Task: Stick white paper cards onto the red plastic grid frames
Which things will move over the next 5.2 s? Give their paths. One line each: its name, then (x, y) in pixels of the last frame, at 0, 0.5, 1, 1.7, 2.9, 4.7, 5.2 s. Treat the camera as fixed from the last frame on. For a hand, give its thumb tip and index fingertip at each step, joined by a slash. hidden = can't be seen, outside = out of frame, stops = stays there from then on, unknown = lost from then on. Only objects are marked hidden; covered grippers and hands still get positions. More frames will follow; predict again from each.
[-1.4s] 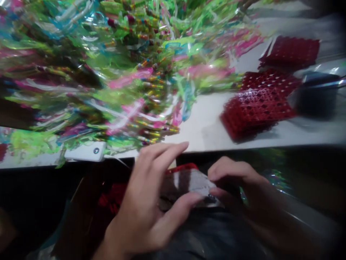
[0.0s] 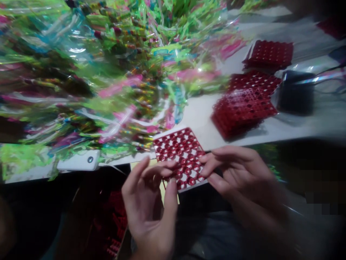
red plastic grid frame with white card: (180, 160) (177, 156) (189, 152) (190, 170) (208, 196) (289, 66) (271, 52)
printed white label sheet with yellow backing: (154, 181) (154, 181) (154, 181) (154, 181) (154, 181) (154, 181) (116, 216)
left hand: (176, 182)/(146, 161) (177, 179)/(149, 150) (153, 178)/(159, 151) (173, 167)/(168, 149) (184, 177)/(192, 165) unknown
right hand: (211, 172)/(216, 152) (204, 178)/(201, 169) (216, 180)/(215, 166) (224, 168)/(223, 144) (209, 166)/(213, 166) (319, 44)/(324, 45) (293, 65)/(282, 58)

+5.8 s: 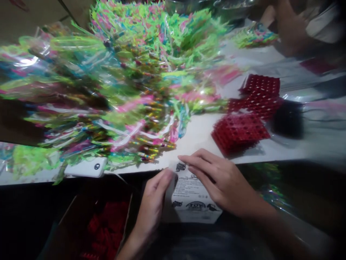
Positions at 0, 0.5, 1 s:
printed white label sheet with yellow backing: (192, 195) (201, 203) (234, 180)
red plastic grid frame: (241, 129) (233, 132) (223, 132)
left hand: (173, 169)/(181, 177) (179, 167)/(183, 165) (209, 146)/(206, 136)
right hand: (193, 170)/(179, 161) (232, 133)/(240, 121) (241, 138)/(236, 134)

